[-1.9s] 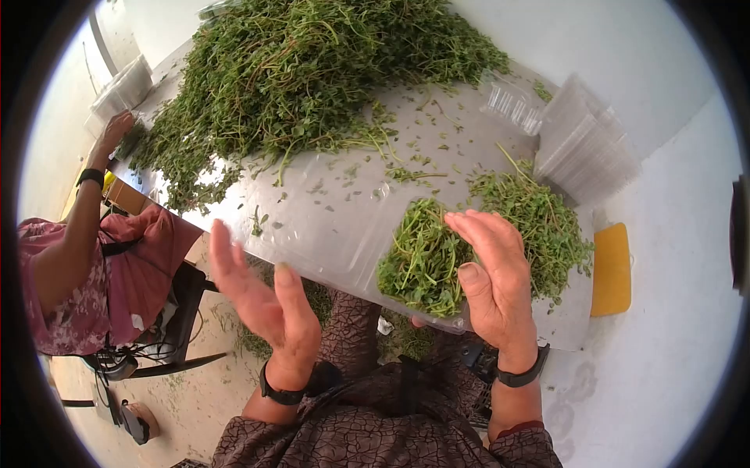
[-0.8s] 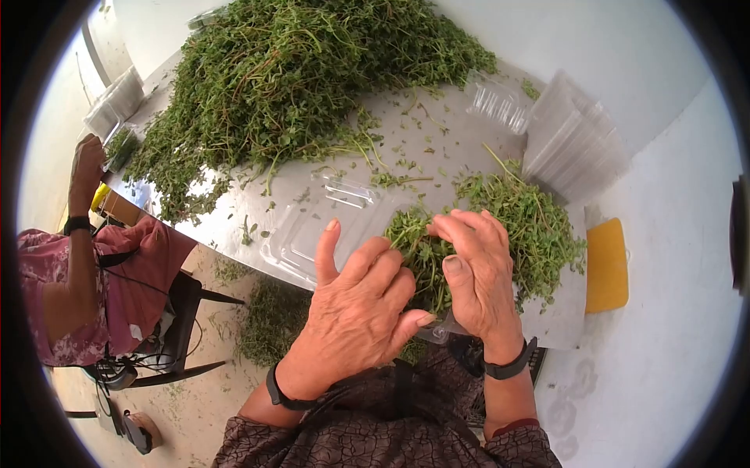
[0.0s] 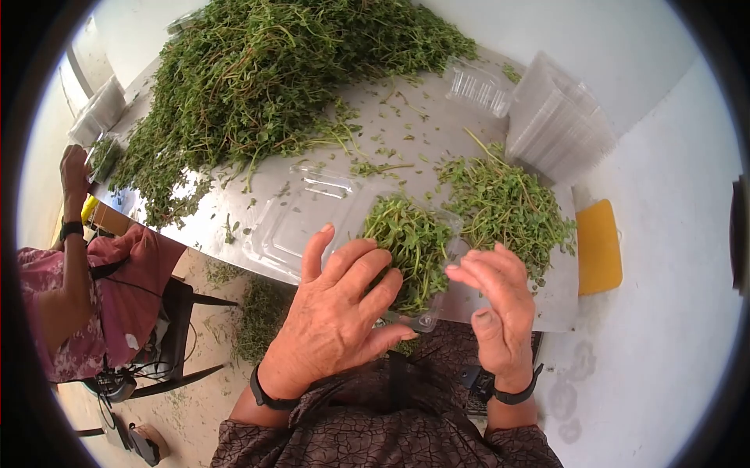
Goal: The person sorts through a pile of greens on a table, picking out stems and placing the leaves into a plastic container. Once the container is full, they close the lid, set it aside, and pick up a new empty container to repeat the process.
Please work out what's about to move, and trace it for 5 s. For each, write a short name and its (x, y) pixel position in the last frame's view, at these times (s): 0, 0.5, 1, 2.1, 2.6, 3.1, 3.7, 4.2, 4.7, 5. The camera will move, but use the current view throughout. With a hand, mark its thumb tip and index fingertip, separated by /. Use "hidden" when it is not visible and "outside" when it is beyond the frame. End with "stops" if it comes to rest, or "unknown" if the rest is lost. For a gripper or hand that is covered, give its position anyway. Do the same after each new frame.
clear plastic clamshell container: (369, 236) (371, 234) (354, 247) (357, 232) (348, 233) (346, 236) (362, 247) (362, 247) (352, 245) (353, 251)
left hand: (406, 336)/(398, 280) (402, 333)/(391, 294) (366, 337)/(339, 268) (394, 326)/(380, 284) (403, 330)/(395, 284) (402, 332)/(397, 292) (339, 322)/(314, 280) (228, 272)/(221, 240) (213, 266)/(203, 245) (190, 270)/(189, 251)
right hand: (474, 313)/(469, 259) (424, 327)/(431, 268) (452, 315)/(455, 245) (430, 275)/(436, 224) (405, 262)/(406, 213) (392, 237)/(392, 198) (485, 293)/(490, 254) (439, 332)/(446, 294) (434, 316)/(431, 285) (459, 293)/(454, 263)

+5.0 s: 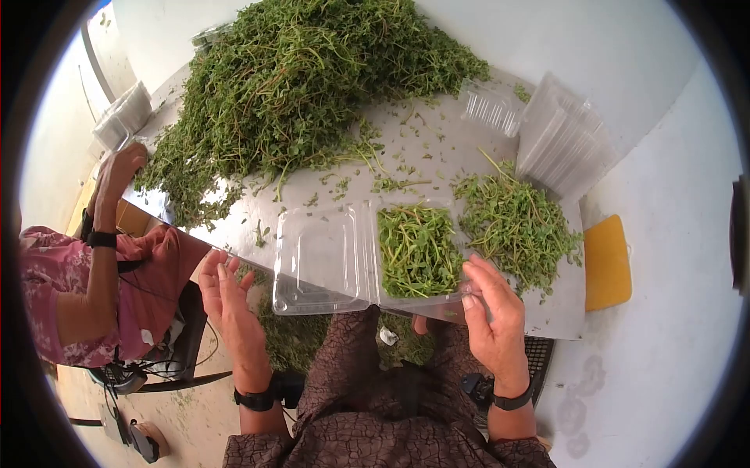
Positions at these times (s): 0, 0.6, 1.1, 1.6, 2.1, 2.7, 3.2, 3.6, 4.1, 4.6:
clear plastic clamshell container: (377, 255) (379, 258) (416, 238) (415, 242) (407, 268) (409, 243) (411, 244) (408, 248) (410, 253) (407, 347)
left hand: (220, 268)/(219, 251) (267, 336)/(268, 258) (392, 286)/(382, 235) (370, 278)/(357, 249) (335, 258)/(337, 257) (372, 282)/(335, 218) (402, 303)/(378, 238) (407, 303)/(381, 241) (374, 284)/(354, 237) (356, 305)/(358, 294)
right hand: (472, 296)/(467, 267) (472, 278)/(467, 257) (483, 281)/(481, 246) (477, 263)/(470, 250) (476, 269)/(470, 250) (479, 271)/(471, 258) (472, 280)/(462, 265) (466, 283)/(454, 278) (471, 278)/(464, 274) (472, 327)/(466, 324)

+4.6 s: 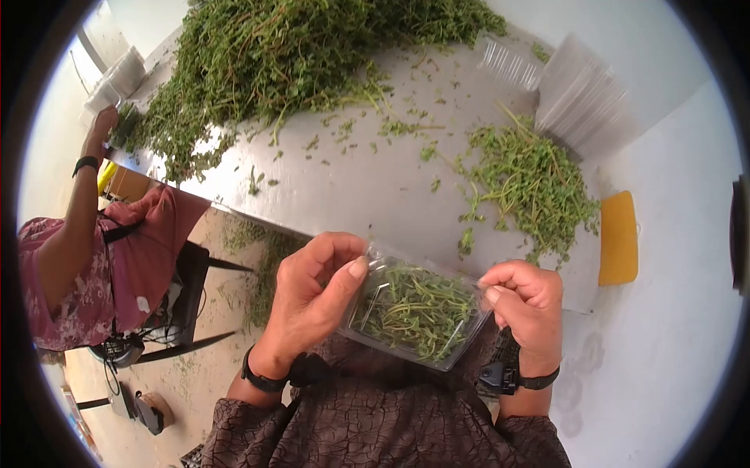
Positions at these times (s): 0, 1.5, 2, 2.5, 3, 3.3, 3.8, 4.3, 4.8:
clear plastic clamshell container: (416, 310) (404, 384) stops
left hand: (359, 259)/(361, 247) (363, 343)/(360, 343) (362, 339)/(359, 343) (358, 341)/(371, 335) stops
right hand: (488, 290)/(482, 286) (456, 363)/(457, 365) (461, 360)/(453, 357) (464, 362)/(456, 357) (463, 360)/(453, 357) (461, 360)/(453, 353) (457, 357)/(456, 362) (458, 361)/(450, 354) (459, 360)/(447, 353)

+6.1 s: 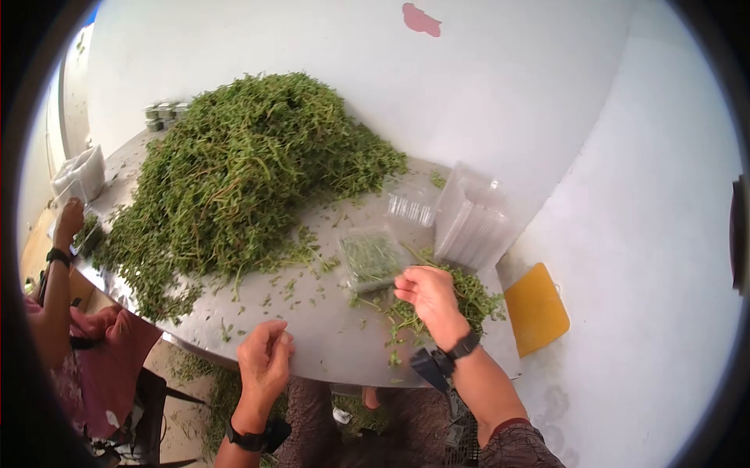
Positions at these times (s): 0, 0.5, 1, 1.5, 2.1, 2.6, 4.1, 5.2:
clear plastic clamshell container: (373, 259) (361, 220) stops
clear plastic clamshell container: (411, 204) (411, 204) (411, 204) (411, 204) (407, 201) (389, 155) (318, 320) (325, 311)
left hand: (281, 338)/(282, 327) (284, 344)/(282, 330) (283, 344)/(282, 331) (284, 344)/(283, 332) (286, 346)/(284, 332) (287, 344)/(283, 330) (293, 358)/(295, 338) (303, 357)/(300, 330)
right hand: (406, 270)/(402, 269) (460, 205)/(463, 194) (476, 205)/(474, 209) (438, 197)/(438, 186) (406, 213)/(406, 207) (394, 200)/(400, 192) (374, 355)/(358, 344) (464, 277)/(461, 268)

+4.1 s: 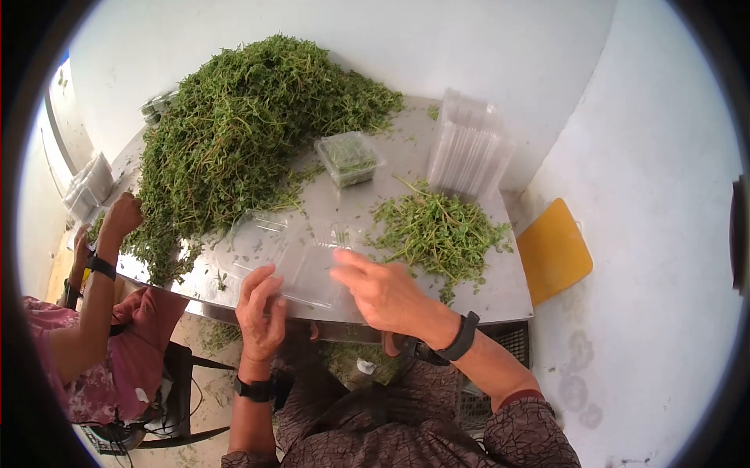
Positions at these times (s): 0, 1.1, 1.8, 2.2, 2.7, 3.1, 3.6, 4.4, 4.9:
clear plastic clamshell container: (299, 257) (304, 243) stops
long-stemmed sprig of greens: (422, 194) (435, 195) (434, 200) (433, 196) (370, 272) (313, 320) (313, 331) (334, 340) (293, 328)
left hand: (281, 299)/(278, 277) (289, 297)/(283, 269) (295, 288)/(294, 261) (284, 289)/(278, 266) (318, 289)/(366, 268) (323, 319)/(355, 286) (331, 325)/(355, 306) (343, 345)/(370, 333) (303, 331)/(326, 320)
right hand: (357, 290)/(338, 278) (454, 201)/(451, 193) (470, 203)/(468, 193) (475, 194)/(475, 182) (404, 299)/(408, 277) (361, 355)/(339, 355) (384, 353)/(387, 330) (418, 320)/(415, 312) (453, 319)/(449, 312)

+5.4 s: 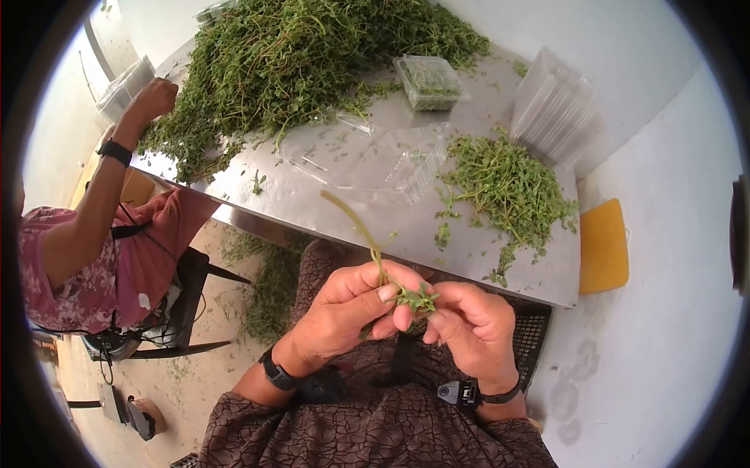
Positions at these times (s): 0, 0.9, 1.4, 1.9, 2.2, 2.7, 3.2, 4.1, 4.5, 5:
clear plastic clamshell container: (369, 156) (369, 156) (369, 156) (369, 156) (369, 156) (369, 156) (369, 156) (384, 156) (380, 167) (366, 164)
long-stemmed sprig of greens: (387, 278) (441, 316) (434, 278) (439, 295) (434, 303) (436, 329) (407, 287) (365, 134) (396, 159) (396, 159)
left hand: (394, 288)/(423, 285) (424, 313)/(418, 326) (425, 292)/(433, 314) (420, 309)/(407, 318) (424, 317)/(410, 319) (425, 327)/(433, 318) (395, 281)/(415, 291) (362, 140)/(377, 142) (378, 157)/(387, 143) (350, 214)/(365, 190)
right hand: (432, 312)/(424, 287) (495, 281)/(483, 279) (458, 303)/(444, 299) (477, 294)/(472, 275) (449, 309)/(442, 289) (466, 295)/(462, 287) (436, 271)/(419, 269) (407, 238)/(410, 215) stops

